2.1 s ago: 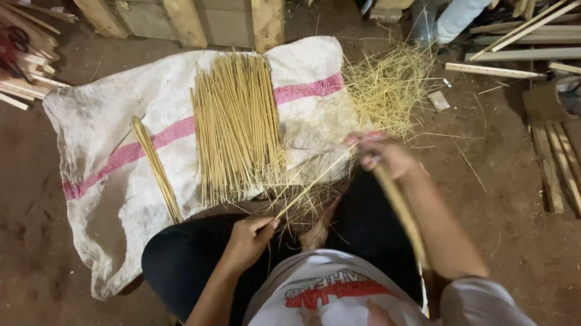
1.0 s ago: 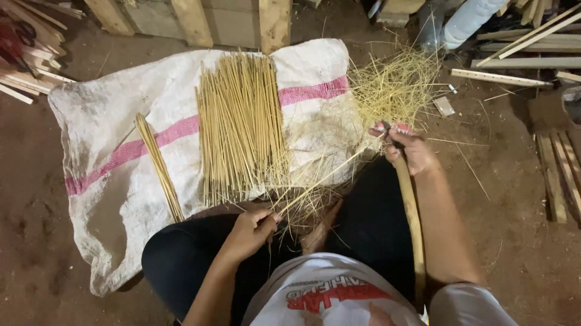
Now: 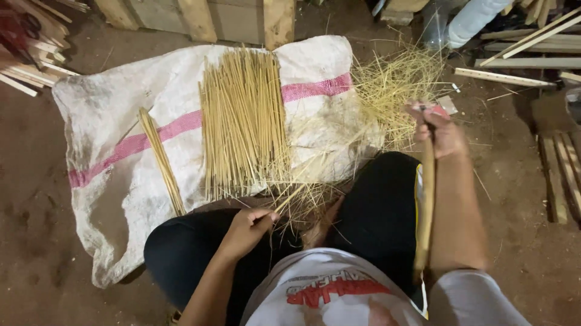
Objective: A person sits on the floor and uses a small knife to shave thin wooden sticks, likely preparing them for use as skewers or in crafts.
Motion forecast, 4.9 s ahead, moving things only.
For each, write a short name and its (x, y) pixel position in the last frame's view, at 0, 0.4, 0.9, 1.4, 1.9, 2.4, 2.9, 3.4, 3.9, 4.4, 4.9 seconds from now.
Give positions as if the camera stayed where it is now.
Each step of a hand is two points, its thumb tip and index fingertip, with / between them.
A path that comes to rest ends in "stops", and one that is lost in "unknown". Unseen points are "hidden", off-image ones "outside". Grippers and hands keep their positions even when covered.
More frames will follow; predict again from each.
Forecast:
long wooden-handled knife: (428, 190) (349, 237) (406, 200) (361, 229) (401, 201) (351, 187) (240, 185) (212, 191) (222, 193) (249, 178) (333, 184)
thin bamboo stick: (313, 177) (315, 170) (319, 171) (312, 171) (295, 183) (249, 142) (189, 142) (165, 157) hidden hidden hidden
thin bamboo stick: hidden hidden hidden hidden hidden hidden hidden hidden hidden (203, 132) (232, 126)
left hand: (272, 216)/(277, 219) (292, 196)/(292, 194) (276, 214)/(275, 210) (284, 202)/(283, 200) (250, 222)/(251, 219) (249, 190)/(244, 185) (214, 182)/(209, 177) (182, 188)/(174, 189) (175, 186)/(167, 192) (207, 148)/(210, 150) (243, 148)/(243, 151)
right hand: (424, 109)/(418, 104) (301, 188)/(302, 183) (378, 121)/(384, 122) (311, 173)/(318, 168) (379, 126)/(377, 123) (326, 121)/(319, 123) (198, 159)/(206, 150) (180, 172)/(187, 165) (190, 184)/(196, 174) (206, 145)/(213, 146) (299, 133)/(304, 141)

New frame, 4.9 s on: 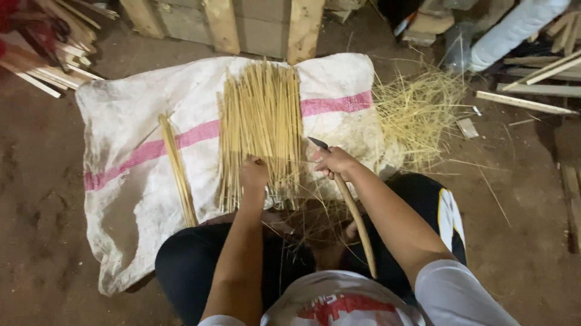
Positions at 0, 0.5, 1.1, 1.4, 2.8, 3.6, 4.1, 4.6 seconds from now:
long wooden-handled knife: (350, 201) (367, 223) (368, 254) (397, 241) (446, 220) (404, 251) (428, 222) (424, 231)
thin bamboo stick: (251, 136) (319, 180) (329, 188) (327, 201) (349, 188) (341, 194) (357, 188) (349, 196)
left hand: (261, 159)/(261, 162) (309, 189)/(309, 184) (314, 207)/(313, 205) (307, 224)/(306, 222) (309, 230)/(312, 226) (317, 226)/(320, 220) (316, 229)/(323, 223) (311, 236)/(317, 232)
right hand: (319, 148)/(323, 155) (340, 174)/(336, 160) (325, 203)/(322, 192) (360, 182)/(361, 177) (424, 137)/(418, 136) (362, 182)/(357, 174) (404, 145)/(404, 145) (383, 160)/(384, 153)

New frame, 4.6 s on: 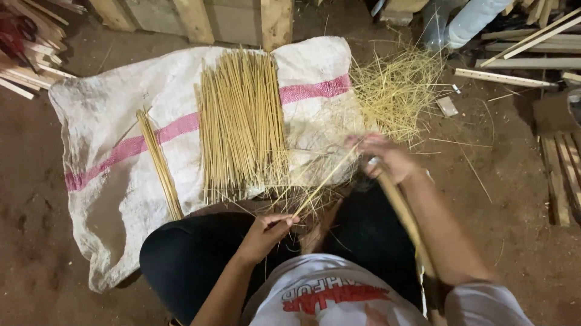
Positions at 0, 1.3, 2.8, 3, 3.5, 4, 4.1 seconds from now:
long wooden-handled knife: (400, 208) (409, 203) (360, 241) (388, 214) (404, 216) (372, 228) (377, 227)
thin bamboo stick: (327, 179) (327, 171) (315, 178) (325, 172) (332, 177) (242, 193) (275, 195)
left hand: (291, 221)/(297, 217) (290, 212)/(289, 207) (305, 191)/(306, 185) (306, 195)/(306, 190) (307, 205)/(312, 200) (270, 175)/(275, 176) (272, 192)/(281, 189)
right hand: (358, 141)/(359, 134) (374, 129)/(376, 129) (313, 187)/(316, 174) (353, 146)/(355, 139) (379, 140)/(370, 131) (345, 160)/(325, 151) (346, 164)/(334, 148)

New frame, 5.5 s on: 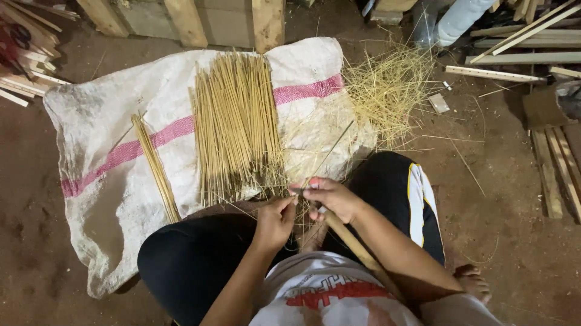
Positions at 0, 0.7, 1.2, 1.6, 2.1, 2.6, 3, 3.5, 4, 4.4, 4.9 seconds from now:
long wooden-handled knife: (350, 240) (372, 223) (363, 230) (360, 241) (351, 241) (360, 243) (392, 208) (403, 202) (382, 219) (355, 242) (352, 239)
thin bamboo stick: (318, 170) (319, 170) (318, 170) (317, 171) (314, 179) (315, 179) (322, 173) (326, 171) (302, 192) (296, 197) (292, 193)
left hand: (295, 203)/(295, 200) (295, 205)/(297, 204) (294, 205)/(296, 209) (293, 209)/(297, 202) (292, 214)/(295, 205) (294, 216)/(300, 209) (291, 213)/(295, 205) (294, 212)/(296, 206) (294, 207)/(294, 206) (294, 201)/(294, 201) (292, 195)/(289, 194)
right hand: (306, 192)/(302, 190) (329, 164)/(323, 160) (319, 176)/(322, 174) (314, 189)/(308, 182) (309, 194)/(301, 191) (313, 193)/(310, 192) (360, 133)/(366, 132) (374, 121)/(377, 123) (338, 161)/(341, 160) (313, 192)/(306, 186) (310, 189)/(308, 181)

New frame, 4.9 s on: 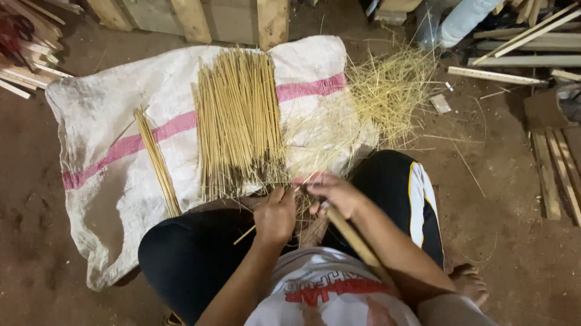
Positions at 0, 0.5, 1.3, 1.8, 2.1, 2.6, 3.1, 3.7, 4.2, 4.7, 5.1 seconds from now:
long wooden-handled knife: (352, 238) (360, 241) (360, 246) (390, 225) (389, 222) (393, 215) (368, 231) (353, 242) (390, 207) (372, 226) (362, 239)
thin bamboo stick: (293, 192) (268, 238) (261, 241) (272, 212) (320, 183) (323, 179) (315, 178) (305, 188) (319, 174) (308, 183) (273, 227)
left hand: (293, 194)/(290, 193) (300, 200)/(302, 195) (303, 203)/(301, 200) (288, 178)/(292, 170) (303, 203)/(305, 195) (288, 216)/(293, 216) (294, 199)/(294, 202) (297, 200)/(299, 200) (285, 211)/(287, 208) (283, 211)/(286, 210) (293, 204)/(296, 203)
right hand: (311, 188)/(310, 181) (314, 188)/(314, 184) (317, 192)/(309, 186) (395, 127)/(350, 135) (362, 151)/(353, 137) (352, 148)/(354, 149) (322, 170)/(317, 166) (308, 193)/(306, 190) (356, 140)/(354, 138) (328, 168)/(320, 164) (319, 177)/(319, 177)

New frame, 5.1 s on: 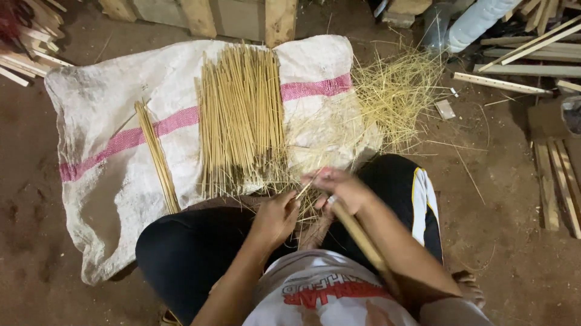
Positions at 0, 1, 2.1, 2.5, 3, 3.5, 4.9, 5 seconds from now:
long wooden-handled knife: (361, 239) (375, 224) (354, 197) (295, 178) (214, 179) (204, 175) (377, 188) (375, 184)
thin bamboo stick: (272, 225) (266, 228) (300, 178) (254, 151) (175, 151) (160, 144) hidden hidden
thin bamboo stick: hidden hidden hidden hidden hidden hidden (303, 154) (318, 152)
left hand: (293, 202)/(296, 200) (297, 205)/(298, 205) (306, 174)/(308, 174) (253, 192)/(250, 186) (182, 163)/(181, 162) (176, 171)/(165, 174) (309, 188)/(302, 163) (306, 172)/(301, 151)
right hand: (320, 176)/(320, 175) (339, 160)/(333, 155) (314, 142)/(318, 135) (255, 119)/(262, 110) (171, 136)/(175, 126) (169, 162)/(175, 147) (346, 132)/(345, 128) (346, 129)/(345, 125)

